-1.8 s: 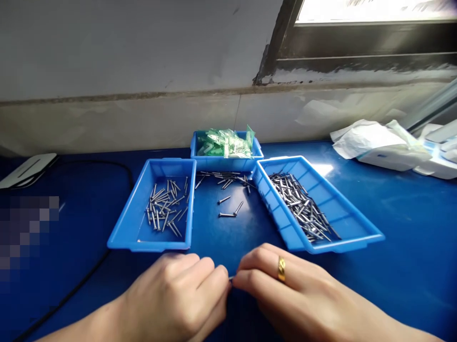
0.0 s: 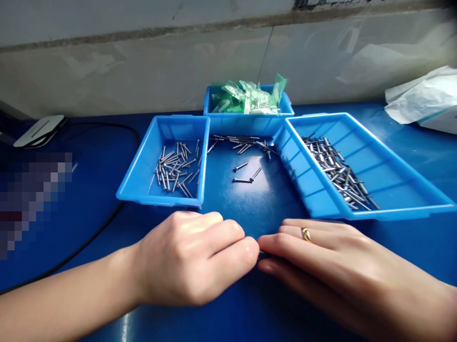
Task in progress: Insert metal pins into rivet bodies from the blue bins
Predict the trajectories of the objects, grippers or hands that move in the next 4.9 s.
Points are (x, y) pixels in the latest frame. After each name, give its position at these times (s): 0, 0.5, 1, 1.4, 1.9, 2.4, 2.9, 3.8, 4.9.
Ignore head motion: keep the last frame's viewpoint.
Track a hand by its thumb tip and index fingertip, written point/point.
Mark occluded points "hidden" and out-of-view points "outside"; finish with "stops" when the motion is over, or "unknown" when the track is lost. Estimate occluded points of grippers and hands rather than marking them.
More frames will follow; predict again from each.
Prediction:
silver metal screw: (261, 252) (257, 245) (261, 252) (260, 252) (259, 252) (257, 248) (255, 244) (253, 261) (259, 232)
left hand: (246, 243)/(238, 257) (246, 238)/(232, 250) (240, 254)/(245, 262) (246, 259)/(256, 258) (247, 242)/(234, 255) (238, 245)/(251, 264) (243, 237)/(234, 255) (241, 245)/(226, 268) (247, 232)/(247, 237)
right hand: (266, 246)/(270, 272) (272, 239)/(275, 273) (269, 245)/(269, 275) (269, 243)/(282, 286) (290, 250)/(302, 300) (273, 238)/(266, 267) (280, 239)/(267, 262) (257, 276)/(268, 264) (252, 230)/(255, 254)

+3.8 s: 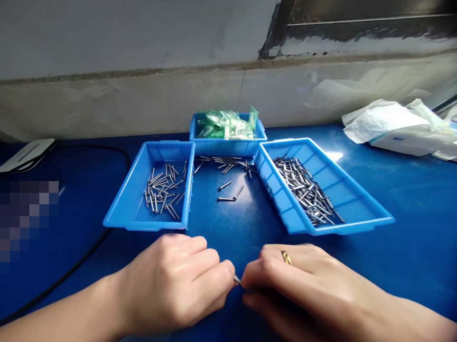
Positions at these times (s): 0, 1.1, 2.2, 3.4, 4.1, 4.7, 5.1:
silver metal screw: (238, 281) (240, 252) (237, 252) (232, 272) (244, 262) (237, 264) (244, 266)
left hand: (225, 265)/(212, 290) (227, 253)/(230, 257) (232, 258)/(237, 252) (224, 258)/(233, 273) (234, 265)/(238, 267) (231, 254)/(220, 273) (234, 267)/(230, 272)
right hand: (242, 296)/(253, 283) (234, 250)/(238, 273) unknown

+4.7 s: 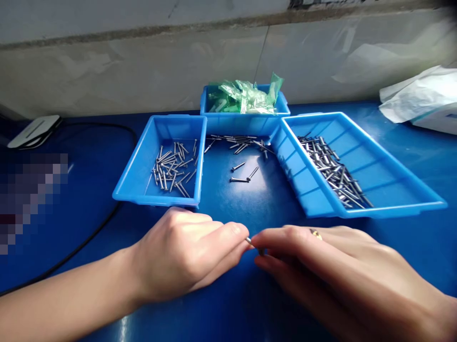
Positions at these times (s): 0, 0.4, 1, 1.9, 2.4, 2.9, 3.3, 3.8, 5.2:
silver metal screw: (252, 243) (258, 245) (256, 239) (259, 236) (260, 235) (260, 246) (262, 255) hidden hidden
silver metal screw: (239, 180) (239, 180) (239, 180) (239, 180) (239, 180) (239, 180) (239, 180) (239, 180) (249, 216)
left hand: (247, 232)/(232, 251) (250, 246)/(243, 251) (238, 232)/(229, 249) (244, 253)/(254, 254) (235, 230)/(233, 245) (248, 234)/(237, 253) (246, 238)/(233, 260) (177, 170)/(174, 196) (233, 235)/(224, 243)
right hand: (269, 246)/(276, 280) (269, 237)/(275, 274) (271, 233)/(280, 262) (279, 236)/(268, 273) (274, 234)/(283, 271) (267, 240)/(265, 260) (272, 237)/(266, 263) unknown

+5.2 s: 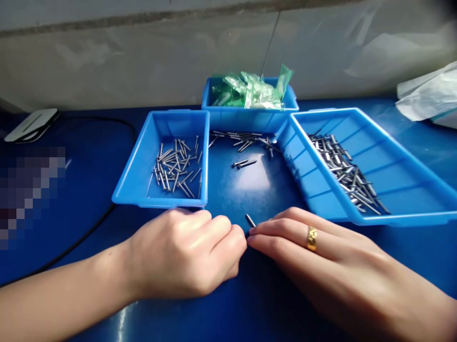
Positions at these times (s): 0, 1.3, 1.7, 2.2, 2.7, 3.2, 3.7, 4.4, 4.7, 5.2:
silver metal screw: (251, 221) (254, 244) (257, 249) (257, 251) (257, 253) (257, 255) (261, 255) (256, 262) hidden hidden
left hand: (233, 240)/(223, 246) (234, 240)/(221, 252) (237, 246)/(231, 257) (238, 257)/(245, 265) (243, 252)/(245, 256) (251, 254)/(239, 252) (245, 262)/(246, 262) (234, 254)/(221, 273) (249, 268)/(246, 275) (246, 255)/(244, 260)
right hand: (278, 246)/(263, 277) (270, 235)/(269, 266) (273, 236)/(272, 273) (273, 247)/(272, 285) (276, 256)/(279, 285) (279, 248)/(276, 284) (289, 248)/(276, 286) (265, 295)/(285, 306) (260, 294)/(275, 295) (261, 261)/(272, 285)

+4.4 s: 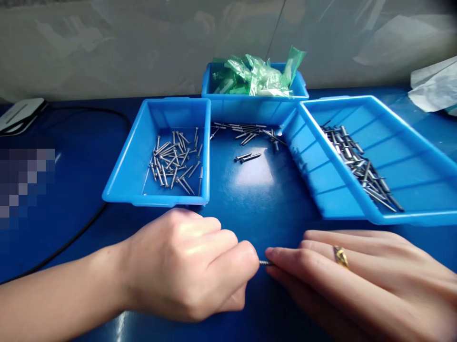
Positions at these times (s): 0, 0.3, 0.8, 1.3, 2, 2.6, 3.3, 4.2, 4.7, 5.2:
silver metal screw: (264, 263) hidden hidden hidden (267, 259) (266, 272) (269, 258) (262, 267) (266, 269) (269, 265)
left hand: (238, 253)/(225, 273) (256, 269)/(252, 275) (252, 255)/(249, 259) (259, 256)/(247, 258) (248, 250)/(232, 259) (248, 250)/(232, 259) (256, 257)/(251, 254) (243, 251)/(231, 272) (251, 254)/(228, 274) (251, 277)/(260, 282)
right hand: (272, 296)/(293, 306) (266, 294)/(281, 294) (272, 264)/(280, 287) (286, 243)/(290, 290) (289, 248)/(298, 289) (272, 274)/(290, 302) (294, 254)/(301, 302) (289, 280)/(269, 301) (273, 265)/(290, 307) (281, 256)/(291, 297)

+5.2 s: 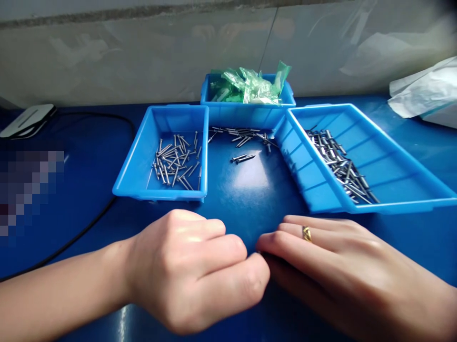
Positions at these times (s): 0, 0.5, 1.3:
left hand: (245, 263)/(253, 267) (236, 237)/(224, 256) (243, 245)/(218, 267)
right hand: (271, 242)/(281, 281) (270, 250)/(293, 288) (269, 256)/(292, 305)

